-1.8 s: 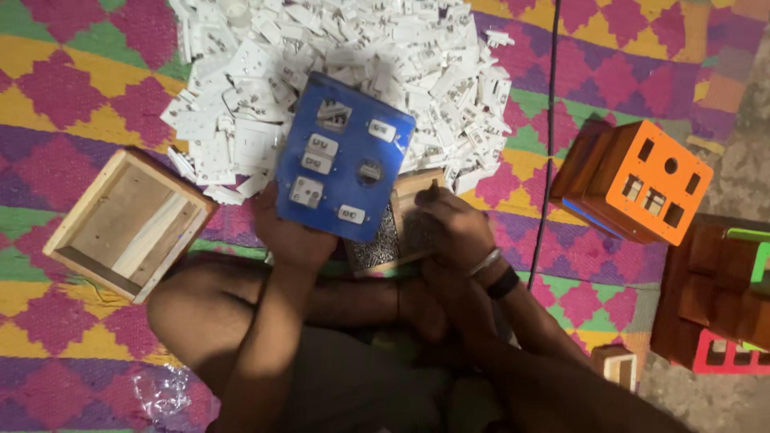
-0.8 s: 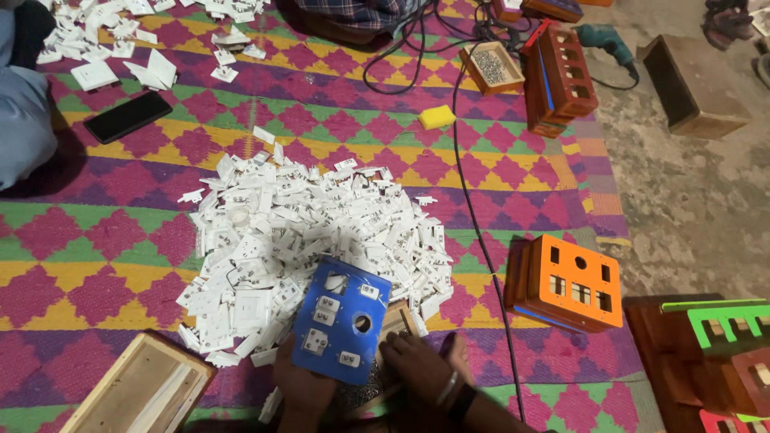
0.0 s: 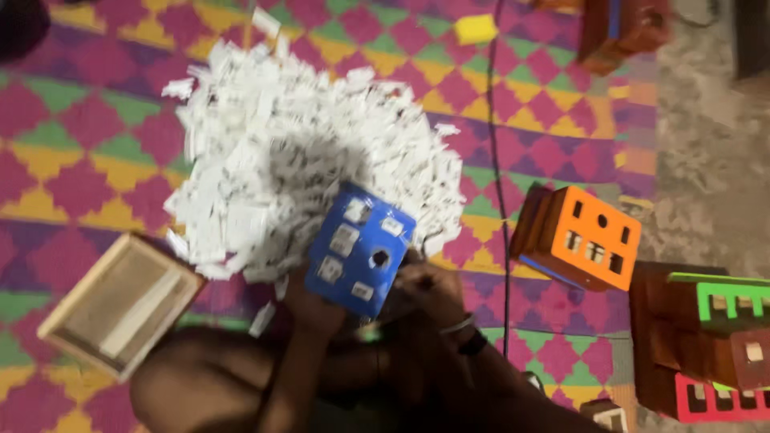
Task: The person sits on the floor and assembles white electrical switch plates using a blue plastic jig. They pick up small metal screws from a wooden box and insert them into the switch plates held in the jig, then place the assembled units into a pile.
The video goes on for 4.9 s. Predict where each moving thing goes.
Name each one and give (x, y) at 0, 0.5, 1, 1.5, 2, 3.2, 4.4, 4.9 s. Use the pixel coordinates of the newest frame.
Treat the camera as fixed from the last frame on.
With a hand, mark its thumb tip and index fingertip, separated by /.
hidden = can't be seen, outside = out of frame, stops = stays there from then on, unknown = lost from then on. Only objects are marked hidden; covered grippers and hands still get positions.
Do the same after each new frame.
blue plastic switch plate with white switches: (361, 249) (385, 255) (393, 257) stops
left hand: (307, 252)/(330, 236) (337, 263)/(363, 252) (349, 273)/(375, 261) (349, 270)/(376, 258) (351, 270)/(377, 259) (355, 273)/(378, 261) (361, 275)/(382, 264) (362, 274)/(383, 251)
right hand: (398, 279)/(397, 274) (404, 249)/(411, 241) (404, 252)/(411, 247) (396, 252)/(402, 250) (396, 254)/(398, 249) (398, 256)/(417, 257) (407, 256)/(411, 251) (405, 258)/(408, 252)

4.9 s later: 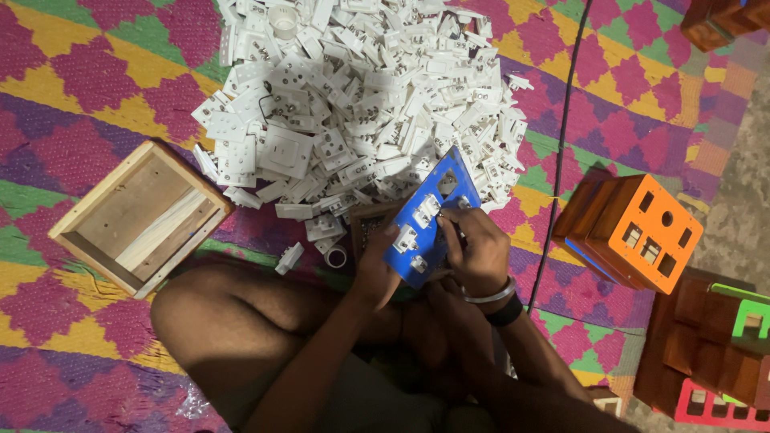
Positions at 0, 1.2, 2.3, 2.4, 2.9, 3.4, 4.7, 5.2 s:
blue plastic switch plate with white switches: (433, 216) (426, 222) (414, 210) (418, 212) (422, 218) stops
left hand: (391, 227)/(416, 206) (384, 216)/(415, 212) (366, 205)/(398, 196) (371, 205)/(403, 196) (380, 206)/(412, 202) stops
right hand: (442, 219)/(446, 213) (432, 219)/(439, 218) (421, 219)/(422, 203) (424, 215)/(427, 203) (431, 214)/(434, 209) stops

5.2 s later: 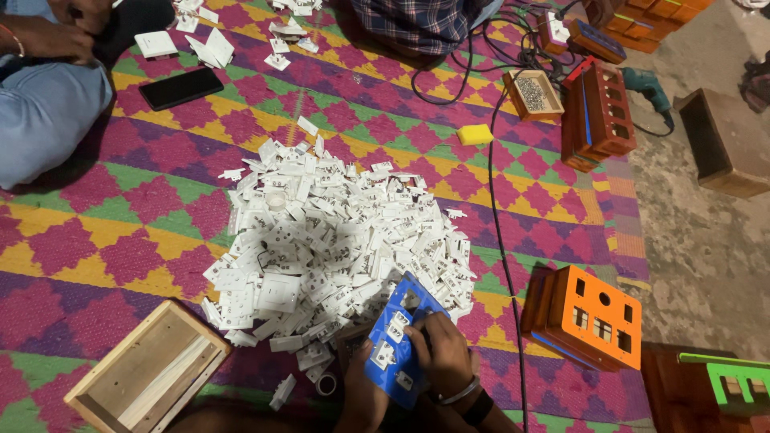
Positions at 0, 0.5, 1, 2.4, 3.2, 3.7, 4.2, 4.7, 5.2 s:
left hand: (365, 336)/(395, 323) (365, 334)/(395, 322) (360, 331)/(392, 319) (373, 350)/(397, 332) (371, 350)/(398, 332) (373, 350)/(399, 333) (381, 351)/(400, 322) (372, 348)/(397, 334) (368, 347)/(395, 334)
right hand: (409, 329)/(417, 329) (415, 333)/(413, 324) (418, 333)/(417, 328) (425, 335)/(421, 338) (422, 333)/(423, 324) (423, 336)/(425, 329) (420, 337)/(425, 332) (438, 322)/(435, 343) (420, 344)/(421, 332)

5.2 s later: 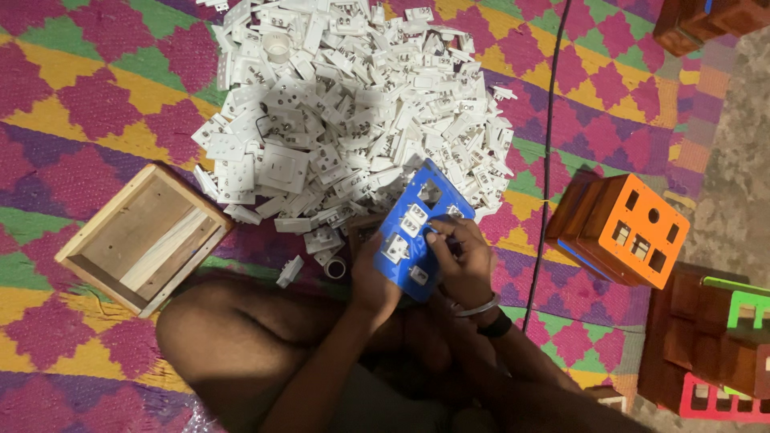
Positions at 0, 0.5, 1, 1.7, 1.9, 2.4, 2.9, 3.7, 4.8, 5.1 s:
blue plastic switch plate with white switches: (425, 230) (433, 233) (431, 233) (427, 234) (409, 220) (378, 203) (389, 208) (419, 222) (427, 227) (428, 227)
left hand: (378, 234)/(408, 223) (387, 240)/(415, 223) (384, 240)/(412, 224) (380, 238)/(409, 225) (366, 241)/(383, 220) (321, 217)/(343, 201) (335, 218)/(358, 203) (383, 241)/(395, 226) (383, 234)/(407, 216) (382, 236)/(409, 219)
right hand: (434, 237)/(435, 225) (439, 228)/(443, 229) (437, 232)/(441, 227) (445, 233)/(449, 230) (456, 236)/(462, 235) (425, 267)/(417, 250) (425, 280)/(420, 267) (434, 222)/(433, 228) (433, 215)/(443, 226) (437, 224)/(442, 224)

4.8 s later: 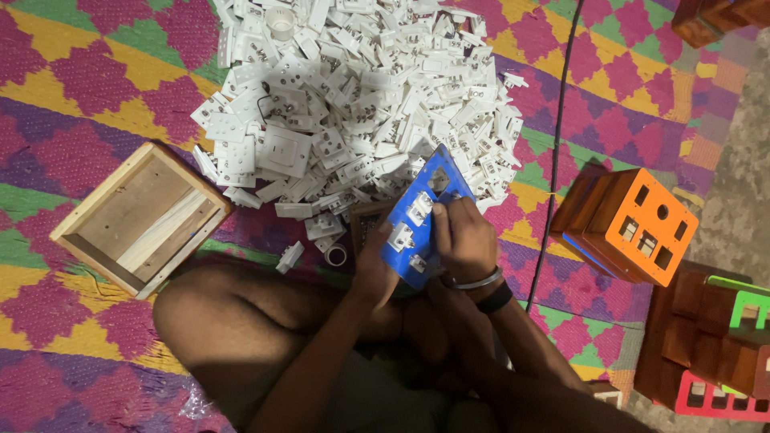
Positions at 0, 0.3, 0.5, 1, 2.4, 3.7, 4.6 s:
blue plastic switch plate with white switches: (430, 216) (431, 217) (429, 218) (422, 207) (371, 183) (409, 200) (429, 212)
left hand: (385, 222)/(410, 205) (384, 224)/(411, 208) (394, 229)/(410, 211) (396, 227)/(402, 208) (298, 198)/(332, 172) (343, 205)/(378, 191) (371, 220)/(408, 213)
right hand: (437, 205)/(446, 216) (440, 213)/(446, 214) (449, 202)/(452, 219) (432, 236)/(427, 210) (427, 267)/(429, 262) (443, 243)/(443, 240) (431, 226)/(433, 223)

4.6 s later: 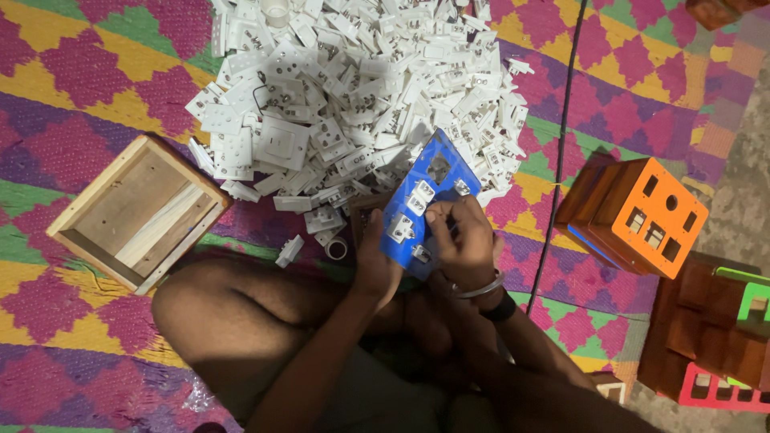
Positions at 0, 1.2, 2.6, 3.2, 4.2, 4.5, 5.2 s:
blue plastic switch plate with white switches: (431, 203) (433, 205) (438, 206) (439, 204) (431, 193) (393, 174) (402, 180)
left hand: (372, 212)/(410, 204) (376, 213)/(415, 202) (381, 214)/(418, 199) (377, 211)/(417, 199) (387, 213)/(399, 193) (319, 194)/(354, 171) (335, 194)/(367, 175)
right hand: (433, 218)/(435, 215) (429, 216)/(434, 211) (436, 220)/(439, 214) (457, 211)/(450, 218) (424, 252)/(427, 215) (459, 235)/(461, 236) (445, 257)/(448, 252)

